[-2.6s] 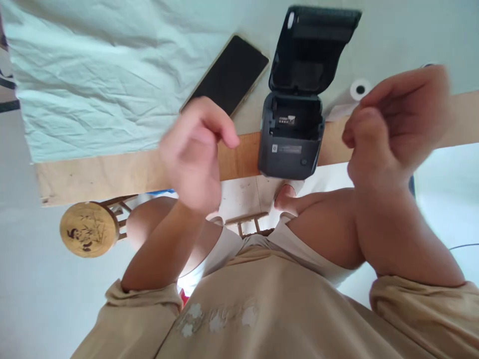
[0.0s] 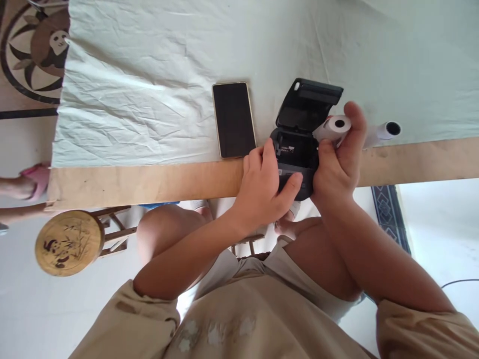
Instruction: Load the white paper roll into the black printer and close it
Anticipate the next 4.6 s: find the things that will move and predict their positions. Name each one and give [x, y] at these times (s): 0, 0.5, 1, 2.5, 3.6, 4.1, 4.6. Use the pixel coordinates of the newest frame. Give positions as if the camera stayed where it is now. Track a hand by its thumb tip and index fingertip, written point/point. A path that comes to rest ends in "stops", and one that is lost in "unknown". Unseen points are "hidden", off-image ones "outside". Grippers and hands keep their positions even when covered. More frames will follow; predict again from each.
black portable printer: [295, 160] [290, 163] [292, 172] [298, 159] [297, 157] [293, 163] [293, 158]
thick white paper roll: [333, 128] [349, 125] [299, 155] [298, 191] [297, 163] [305, 164] [313, 151]
left hand: [300, 173]/[271, 139] [292, 154]/[279, 134] [298, 167]/[283, 132] [298, 157]/[291, 140] [274, 137]/[292, 146] [294, 158]/[292, 144] [282, 144]/[285, 144]
right hand: [322, 146]/[349, 105] [327, 150]/[363, 107] [306, 156]/[310, 157] [304, 172]/[309, 129] [333, 154]/[362, 108] [304, 165]/[301, 156] unknown

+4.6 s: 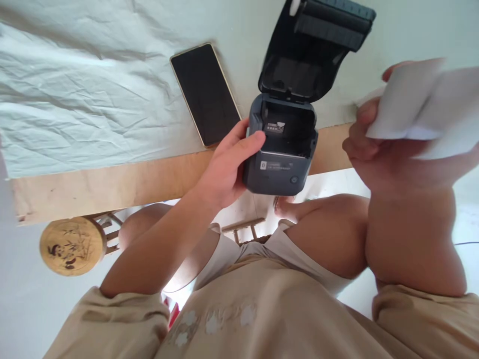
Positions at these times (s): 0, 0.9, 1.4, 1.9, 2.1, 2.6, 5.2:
black portable printer: [283, 142] [273, 139] [277, 142] [275, 146] [278, 146] [281, 138] [281, 146]
thick white paper roll: [308, 130] [326, 100] stops
thin white paper roll with wide black core: [394, 96] [394, 96] [359, 108] [313, 123] [286, 132] [281, 152] [290, 153]
left hand: [267, 125]/[272, 125] [256, 120]/[266, 124] [260, 123]/[265, 125] [267, 128]/[268, 123] [269, 127]/[269, 125] [281, 153]/[269, 130] [277, 138]/[279, 124]

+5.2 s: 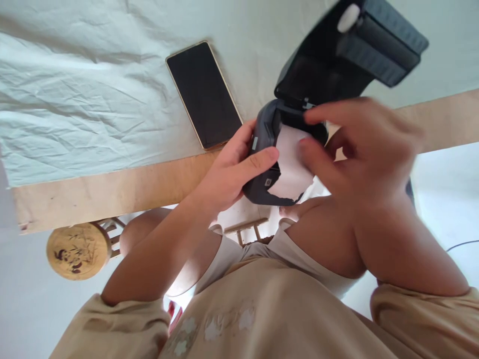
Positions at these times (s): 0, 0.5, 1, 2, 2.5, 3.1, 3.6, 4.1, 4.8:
black portable printer: [284, 148] [284, 152] [282, 144] [276, 142] [276, 145] [278, 151] [278, 138] [285, 133] [272, 140]
thick white paper roll: [331, 98] [331, 98] [331, 98] [331, 98] [372, 87] [300, 126] [280, 152] [283, 158] [266, 183]
thin white paper roll with wide black core: [293, 155] [297, 155] [454, 97] hidden hidden [384, 84] stops
left hand: [279, 139]/[281, 124] [288, 152]/[287, 129] [260, 123]/[270, 128] [251, 119]/[264, 125] [255, 124]/[266, 127] [273, 131]/[273, 125] [275, 161]/[269, 129] [279, 161]/[272, 129] [260, 134]/[261, 127]
right hand: [307, 142]/[303, 127] [297, 159]/[298, 144] outside/[423, 22] [329, 122]/[353, 59] [354, 101]/[384, 33] [300, 139]/[309, 131] [286, 200]/[294, 187] [366, 104]/[345, 50] [278, 158]/[287, 91]

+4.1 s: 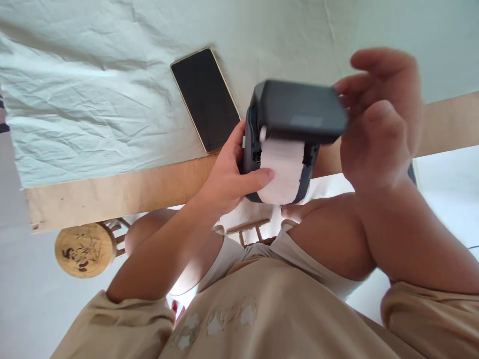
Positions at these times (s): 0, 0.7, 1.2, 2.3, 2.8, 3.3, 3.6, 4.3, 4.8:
black portable printer: [284, 138] [272, 144] [280, 143] [289, 152] [293, 149] [283, 152] stops
thick white paper roll: [283, 162] [266, 187] [276, 186] [289, 166] [294, 159] [424, 109] [377, 117] [336, 107] [336, 107]
thin white paper roll with wide black core: [383, 88] [383, 88] [383, 88] [383, 88] [383, 88] [383, 88] [383, 88] [383, 88] [353, 105]
left hand: [279, 164]/[272, 133] [260, 139]/[261, 131] [280, 140]/[270, 134] unknown
right hand: [363, 110]/[342, 57] [277, 163]/[286, 97] [289, 163]/[289, 101] [358, 137]/[372, 91] [296, 156]/[295, 143] [468, 113]/[402, 93] [331, 132]/[356, 111] [365, 108]/[390, 55] unknown

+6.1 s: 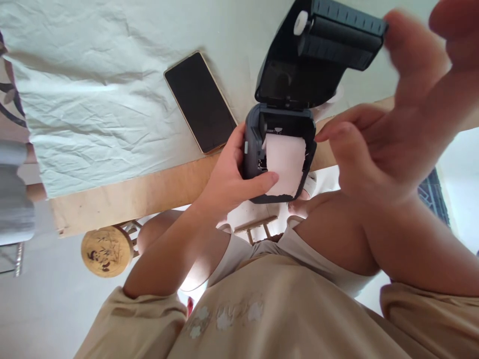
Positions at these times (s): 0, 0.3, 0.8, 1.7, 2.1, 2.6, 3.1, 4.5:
black portable printer: [280, 145] [281, 147] [279, 149] [280, 145] [282, 147] [277, 154] [279, 150] [276, 145]
thick white paper roll: [328, 102] [328, 102] [328, 102] hidden hidden hidden hidden [305, 127]
thin white paper roll with wide black core: [285, 160] [286, 181] [282, 182] [278, 181] [287, 151] [287, 157] [394, 87] [389, 67]
left hand: [279, 174]/[265, 123] [278, 174]/[263, 124] [273, 148]/[269, 133] [241, 126]/[264, 132] [265, 139]/[272, 134] [273, 150]/[274, 133] [270, 143]/[271, 135] [261, 127]/[267, 125]

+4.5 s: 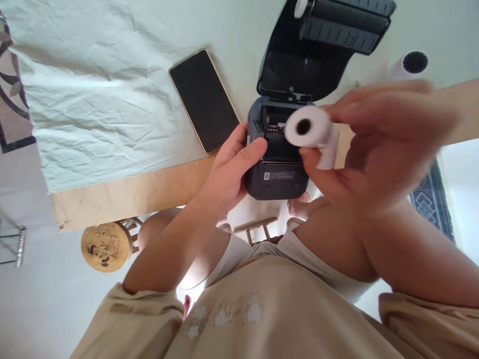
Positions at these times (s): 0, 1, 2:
thick white paper roll: [311, 130] [289, 162] [289, 187]
left hand: [266, 129]/[272, 127] [290, 178]/[268, 123] [285, 186]/[264, 117]
right hand: [305, 142]/[309, 132] [336, 125]/[381, 34] [306, 164]/[321, 104]

